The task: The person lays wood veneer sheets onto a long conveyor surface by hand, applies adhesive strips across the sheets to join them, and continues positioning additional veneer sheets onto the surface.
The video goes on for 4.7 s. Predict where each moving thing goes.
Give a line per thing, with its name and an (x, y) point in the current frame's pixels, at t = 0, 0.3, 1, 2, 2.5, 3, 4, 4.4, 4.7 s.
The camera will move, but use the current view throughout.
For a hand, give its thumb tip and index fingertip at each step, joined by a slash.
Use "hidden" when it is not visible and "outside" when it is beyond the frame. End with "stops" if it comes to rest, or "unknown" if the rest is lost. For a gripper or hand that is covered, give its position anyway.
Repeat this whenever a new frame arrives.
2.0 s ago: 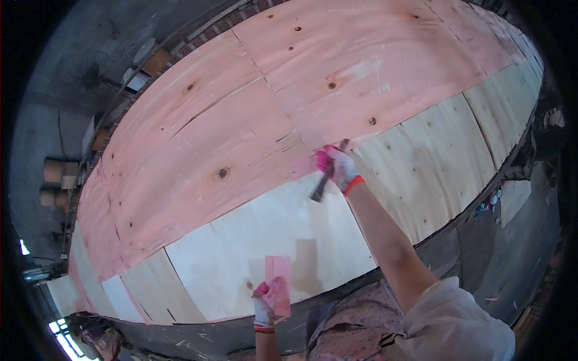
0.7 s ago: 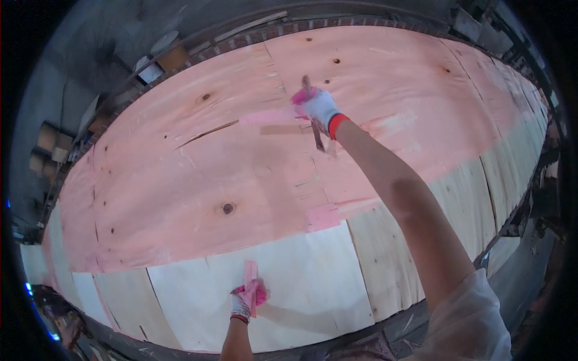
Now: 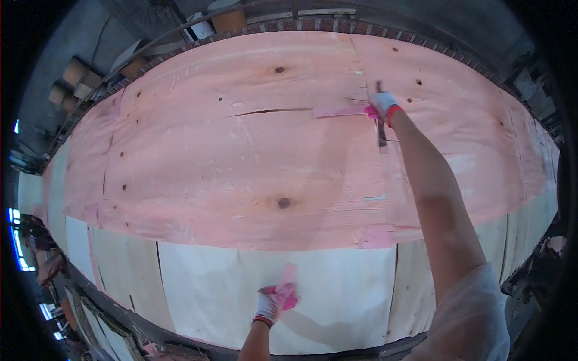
dark metal scraper knife: (380, 122) (384, 235) outside (108, 339) hidden hidden (88, 337) (71, 296) (68, 263)
short pink adhesive strip: (341, 112) (325, 119) hidden hidden hidden hidden hidden hidden hidden
short pink adhesive strip: (285, 286) (274, 289) outside outside outside outside (92, 341) (69, 295) (64, 259)
large pink veneer sheet: hidden hidden outside outside outside outside outside outside (92, 354)
left hand: (289, 287)/(289, 290) (283, 285)/(284, 288) outside/(229, 360) outside outside outside outside outside unknown
right hand: (369, 98)/(368, 100) (381, 216)/(376, 207) outside (110, 343)/(110, 340) outside/(116, 355) (103, 357)/(103, 356) (82, 332)/(82, 330) (65, 291)/(65, 287) (63, 258)/(63, 254)

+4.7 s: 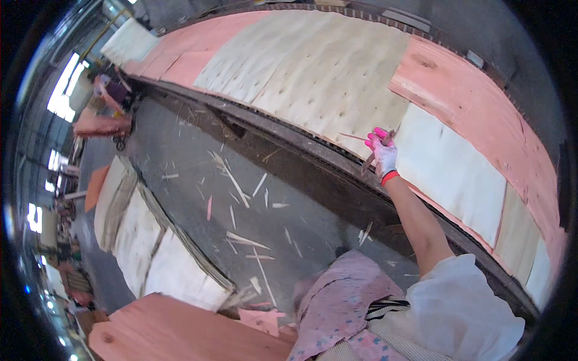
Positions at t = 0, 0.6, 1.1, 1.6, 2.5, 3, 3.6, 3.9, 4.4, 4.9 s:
dark metal scraper knife: (376, 154) (365, 157) (350, 144) (362, 142) (271, 135) (246, 110) (264, 157) (276, 126) (310, 143) (334, 117)
short pink adhesive strip: (357, 137) (356, 126) (359, 118) (364, 128) (295, 119) (268, 89) (292, 147) (304, 120) (343, 151) (369, 110)
large pink veneer sheet: (185, 334) (80, 77) (263, 20) (291, 89) (271, 88) (271, 89) (280, 52) (308, 18) (355, 64) (338, 82)
left hand: outside (101, 81)/(97, 81) (247, 59)/(250, 53) (296, 103)/(297, 104) (258, 96)/(265, 96) (230, 121)/(237, 112) (208, 43)/(214, 39) outside outside (279, 90)/(278, 104)
right hand: (375, 136)/(377, 130) (367, 140)/(374, 139) (363, 133)/(363, 134) (354, 146)/(377, 141) (282, 123)/(289, 124) (255, 100)/(259, 98) (274, 146)/(282, 145) (289, 121)/(298, 121) (323, 139)/(327, 135) (348, 107)/(350, 111)

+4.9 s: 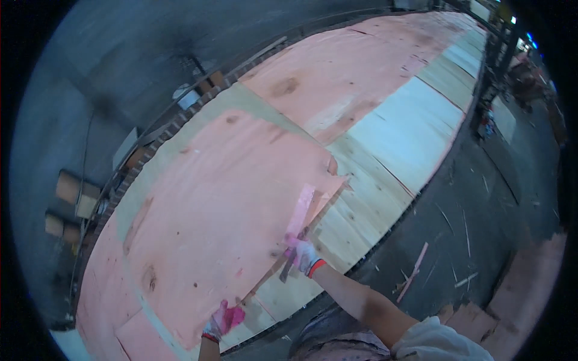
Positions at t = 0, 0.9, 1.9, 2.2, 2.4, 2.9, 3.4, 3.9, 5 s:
dark metal scraper knife: (291, 260) (289, 245) (283, 214) (286, 214) (288, 214) (264, 218) (349, 175) (309, 89) (255, 95)
short pink adhesive strip: (300, 215) (280, 206) (285, 174) (288, 172) (292, 173) (260, 182) (311, 170) (290, 88) (235, 88)
large pink veneer sheet: (226, 217) (230, 206) (224, 193) (225, 190) (229, 189) (213, 185) stops
left hand: (221, 300)/(238, 308) (185, 299)/(193, 294) (186, 261)/(195, 263) (189, 261)/(197, 262) (191, 262)/(198, 261) (215, 257)/(212, 254) (291, 169)/(291, 168) (256, 196)/(252, 201) (271, 177)/(239, 171)
right hand: (288, 238)/(289, 236) (273, 232)/(277, 228) (276, 191)/(282, 191) (277, 192)/(281, 191) (282, 190)/(286, 191) (266, 195)/(269, 199) (331, 170)/(327, 172) (301, 92)/(299, 89) (243, 95)/(236, 91)

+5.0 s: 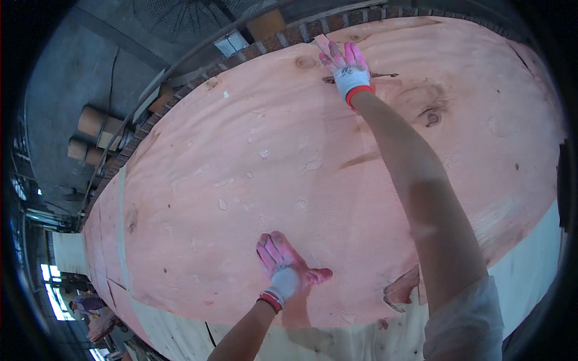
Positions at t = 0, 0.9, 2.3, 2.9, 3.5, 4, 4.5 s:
dark metal scraper knife: (361, 78) outside outside outside outside outside outside
left hand: (323, 272)/(275, 235) (292, 251)/(279, 232) outside outside outside outside unknown
right hand: (339, 67)/(326, 53) outside outside outside outside outside outside

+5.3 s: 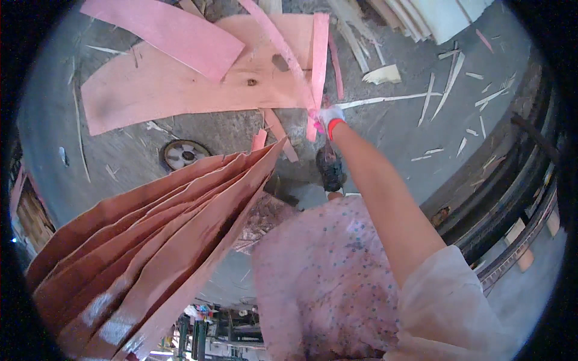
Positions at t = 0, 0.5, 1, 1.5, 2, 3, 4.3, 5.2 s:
dark metal scraper knife: (327, 125) (381, 194) (390, 335) outside outside outside hidden hidden
long speckled pink strip: (280, 45) (385, 55) hidden outside outside outside (389, 353) (365, 346)
wide pink adhesive strip: (319, 70) (411, 100) outside outside outside outside (379, 360) (347, 356)
left hand: (129, 336)/(120, 337) (131, 311)/(121, 309) outside outside outside outside (387, 354)/(388, 352) (357, 350)/(358, 349)
right hand: (312, 112)/(319, 112) (364, 197)/(368, 177) outside outside outside outside outside outside

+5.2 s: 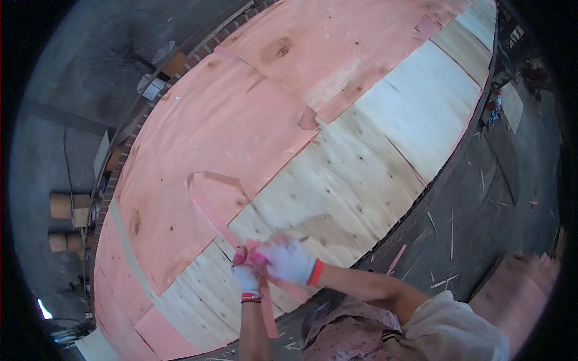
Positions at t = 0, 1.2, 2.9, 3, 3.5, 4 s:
dark metal scraper knife: hidden (342, 153) (274, 297) (265, 309) (222, 358) outside
long speckled pink strip: (235, 244) (191, 303) outside outside outside outside
wide pink adhesive strip: (282, 283) (226, 342) outside outside outside outside
left hand: (254, 250)/(252, 245) (202, 308)/(202, 299) outside outside outside outside
right hand: (266, 266)/(263, 259) (329, 152)/(314, 133) (253, 292)/(253, 284) (247, 307)/(247, 302) outside/(216, 359) outside

